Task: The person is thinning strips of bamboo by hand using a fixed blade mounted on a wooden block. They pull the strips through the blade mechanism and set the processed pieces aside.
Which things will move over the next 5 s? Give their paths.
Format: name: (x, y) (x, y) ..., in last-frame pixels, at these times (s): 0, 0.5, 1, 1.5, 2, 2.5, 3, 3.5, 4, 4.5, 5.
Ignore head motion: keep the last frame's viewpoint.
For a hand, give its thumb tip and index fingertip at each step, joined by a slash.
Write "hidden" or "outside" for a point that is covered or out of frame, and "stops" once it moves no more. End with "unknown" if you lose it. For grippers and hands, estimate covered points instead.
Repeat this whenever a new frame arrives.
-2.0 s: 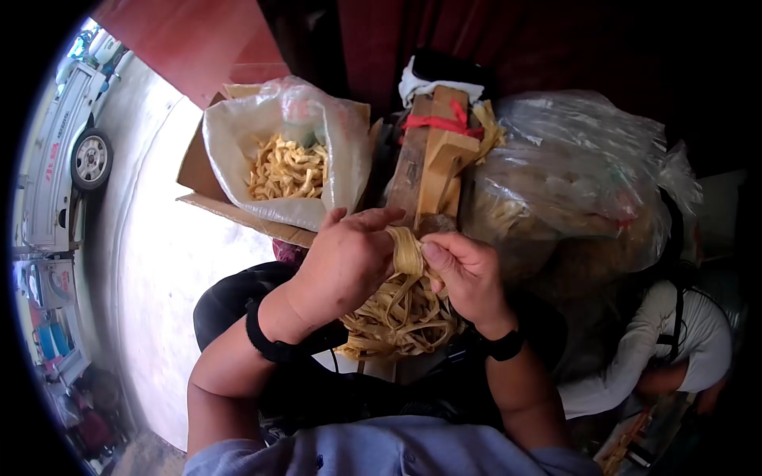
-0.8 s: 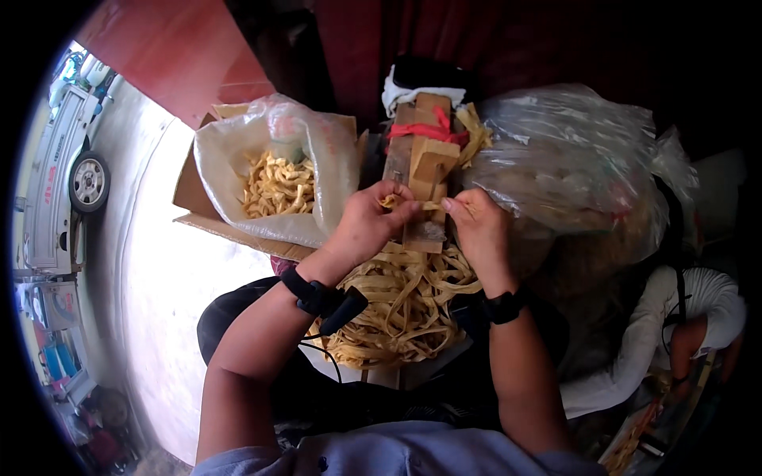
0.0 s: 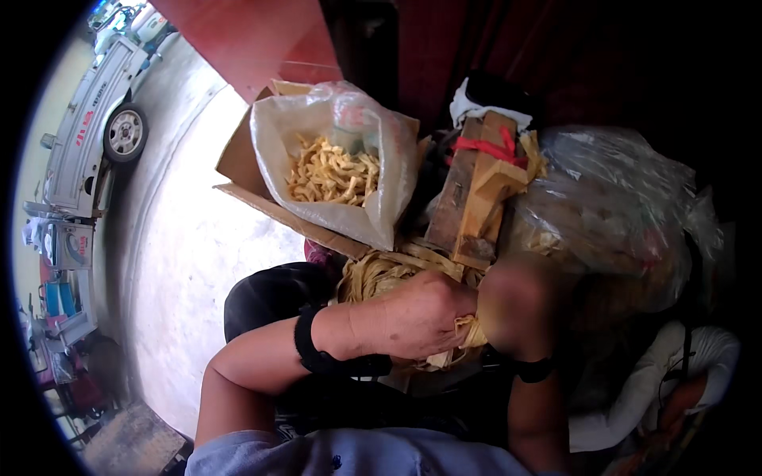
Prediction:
long pale yellow strip: (473, 331) (460, 271) (460, 279) (479, 253) (471, 251) (466, 298) (451, 275) (471, 308) (480, 322) (491, 313) (480, 304)
bunch of short knotted yellow strips: (425, 230) (406, 231) (381, 234) (424, 231) (429, 232) (406, 228) (370, 221) (312, 211) (416, 332) (424, 301) (429, 274)
left hand: (492, 346)/(491, 320) (436, 284)/(470, 260) (446, 240)/(445, 244) (464, 243)/(456, 238) (452, 236)/(462, 229) (451, 305)/(466, 291) (418, 289)/(428, 282) (358, 176)/(363, 204) (468, 349)/(487, 303) (490, 469)/(513, 465) (469, 296)/(465, 281)
right hand: (493, 281)/(483, 288) (482, 266)/(472, 262) (487, 271)/(471, 319) (496, 251)/(496, 252) (489, 247)/(490, 237) (464, 283)/(457, 286) (460, 279)/(458, 281) (478, 296)/(456, 317) (488, 308)/(476, 300) (522, 442)/(502, 391) (496, 290)/(480, 309)

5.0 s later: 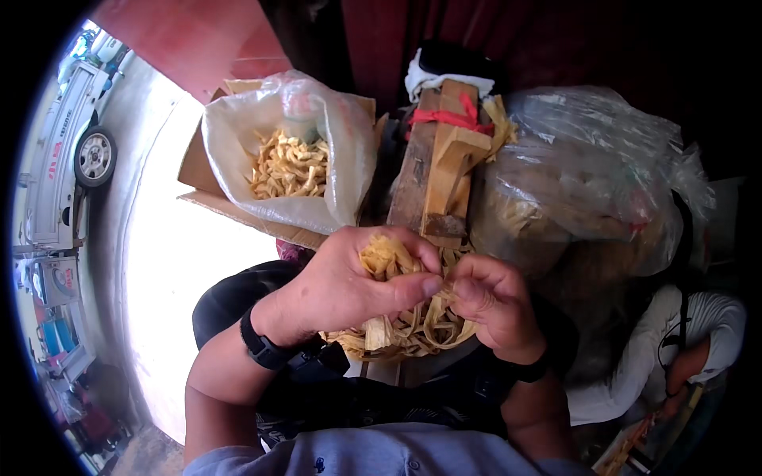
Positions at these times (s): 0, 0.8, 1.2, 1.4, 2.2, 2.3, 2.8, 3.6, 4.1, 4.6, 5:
long pale yellow strip: (445, 289) (462, 205) (423, 279) (455, 338) (416, 257) (418, 252) (423, 255) (413, 264) (425, 281) (413, 260) (410, 257)
bunch of short knotted yellow strips: (383, 262) (380, 181) (401, 334) (420, 348) (381, 283) (376, 274) (366, 240) (411, 328) (393, 308) (365, 276) (330, 234)
left hand: (430, 283)/(426, 265) (408, 180)/(398, 193) (436, 293)/(423, 297) (461, 370)/(451, 366) (393, 285)/(407, 269) (404, 270)/(407, 265) (409, 253)/(402, 243) (411, 292)/(408, 284) (399, 288)/(426, 261) (387, 284)/(405, 264) (395, 224)/(393, 226)
right hand: (462, 272)/(448, 294) (467, 198)/(479, 200) (429, 279)/(440, 275) (456, 255)/(461, 261) (419, 265)/(421, 271) (425, 264)/(417, 286) (436, 259)/(429, 271) (416, 271)/(435, 271) (424, 279)/(432, 289) (426, 263)/(420, 255) (448, 253)/(439, 297)

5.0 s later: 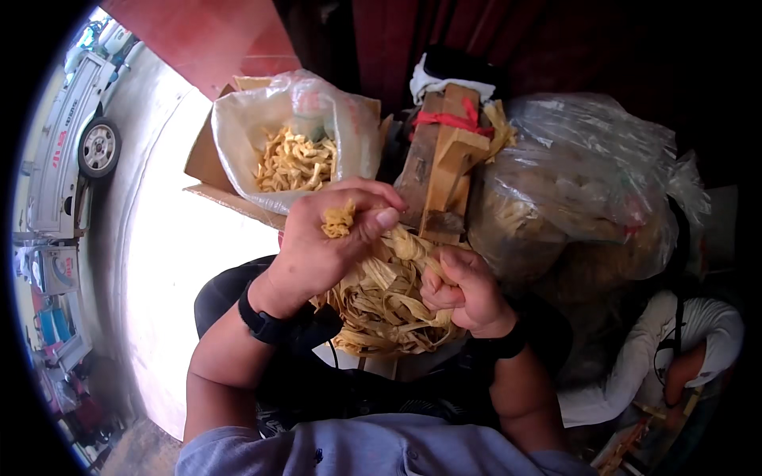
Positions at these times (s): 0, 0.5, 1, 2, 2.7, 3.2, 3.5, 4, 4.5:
long pale yellow strip: (411, 249) (447, 222) (441, 223) (422, 263) (421, 265) (420, 266) (420, 267) (403, 257) (446, 218)
bunch of short knotted yellow strips: (339, 221) (395, 206) (309, 131) (301, 158) hidden hidden hidden hidden hidden
left hand: (398, 216)/(396, 219) (430, 214)/(425, 208) (345, 127)/(326, 120) (428, 272)/(432, 269) (422, 293)/(434, 270) (396, 268)/(402, 257) (405, 255)/(414, 254) (408, 260)/(413, 239) (426, 215)/(417, 208)
right hand: (447, 246)/(438, 288) (466, 220)/(465, 227) (455, 218)/(446, 228) (410, 276)/(428, 275) (422, 261)/(408, 255) (413, 269)/(421, 266) (421, 253)/(407, 282) (422, 252)/(412, 277) (465, 215)/(470, 221)

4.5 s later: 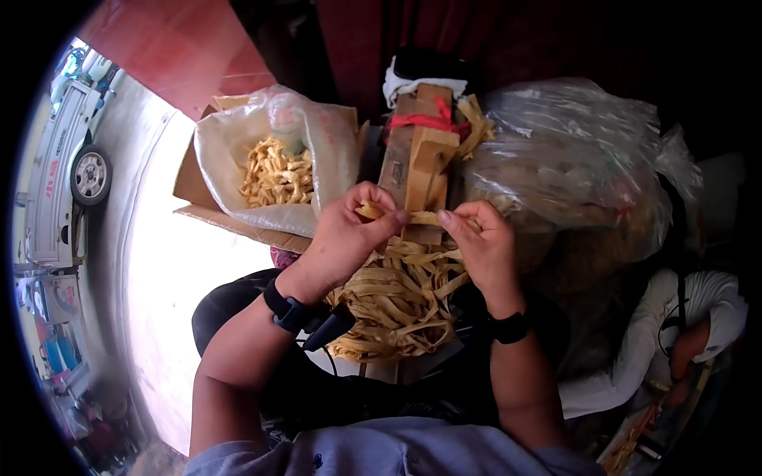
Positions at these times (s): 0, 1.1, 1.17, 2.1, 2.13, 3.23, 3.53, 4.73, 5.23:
long pale yellow strip: (424, 218) (429, 349) (419, 334) (394, 255) (394, 250) (434, 205) (416, 213) (393, 259) (378, 270)
bunch of short knotted yellow strips: (370, 211) (403, 339) (381, 350) (372, 276) (372, 274) (385, 189) (355, 201) hidden (300, 227)
left hand: (403, 217)/(393, 211) (428, 367)/(435, 358) (427, 370)/(434, 350) (383, 276)/(389, 267) (385, 274)/(388, 266) (406, 194)/(402, 196) (387, 194)/(390, 205) (379, 275)/(396, 255) (352, 214)/(360, 220)
right hand: (444, 213)/(449, 218) (428, 284)/(448, 282) (428, 263)/(444, 267) (396, 264)/(400, 260) (399, 263)/(399, 265) (439, 196)/(453, 201) (424, 218)/(439, 218) (406, 259)/(399, 258) (409, 258)/(395, 302)

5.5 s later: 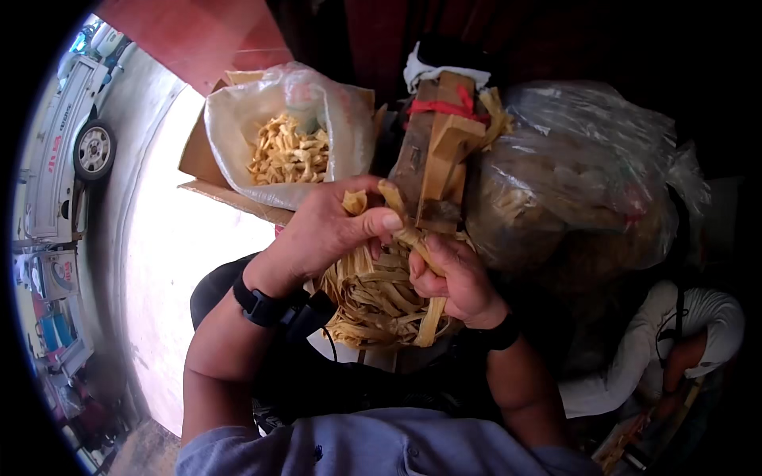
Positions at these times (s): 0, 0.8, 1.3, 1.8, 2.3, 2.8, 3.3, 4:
long pale yellow strip: (414, 240) (464, 189) (430, 319) (417, 259) (411, 237) (408, 248) (421, 240) (476, 195)
bunch of short knotted yellow strips: (354, 202) (386, 182) (386, 333) (392, 296) (398, 258) (329, 219) (373, 233) (401, 176)
left hand: (408, 225)/(405, 211) (406, 185)/(410, 173) (439, 326)/(436, 327) (400, 266)/(430, 246) (398, 267)/(410, 249) (386, 213)/(394, 220) (418, 233)/(412, 225) (421, 184)/(415, 185)
right hand: (434, 236)/(415, 272) (462, 187)/(478, 192) (445, 255)/(456, 262) (419, 267)/(417, 267) (420, 250)/(420, 245) (454, 250)/(444, 284) (430, 239)/(429, 263) (460, 184)/(469, 185)

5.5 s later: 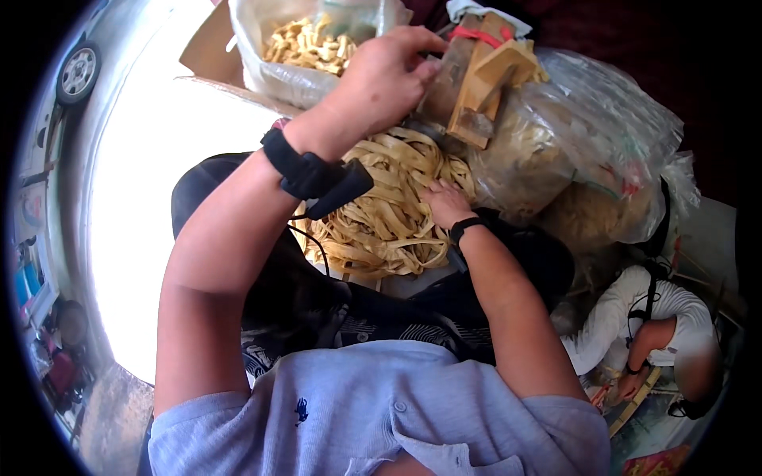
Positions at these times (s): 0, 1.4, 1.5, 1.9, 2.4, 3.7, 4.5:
long wide yellow strip: hidden (557, 282) (565, 295) (640, 217) (567, 204) (480, 182) (459, 146)
left hand: (438, 67)/(439, 48) (430, 214)/(439, 210) (443, 207)/(443, 206) (688, 208)/(670, 188) (480, 210)/(476, 207) (486, 192)/(480, 186) (450, 163)/(458, 152)
right hand: (440, 211)/(429, 198) (689, 365)/(659, 352) (691, 391)/(670, 386) (661, 286)/(580, 251) (682, 221)/(677, 186) (484, 166)/(483, 158) (457, 158)/(455, 162)

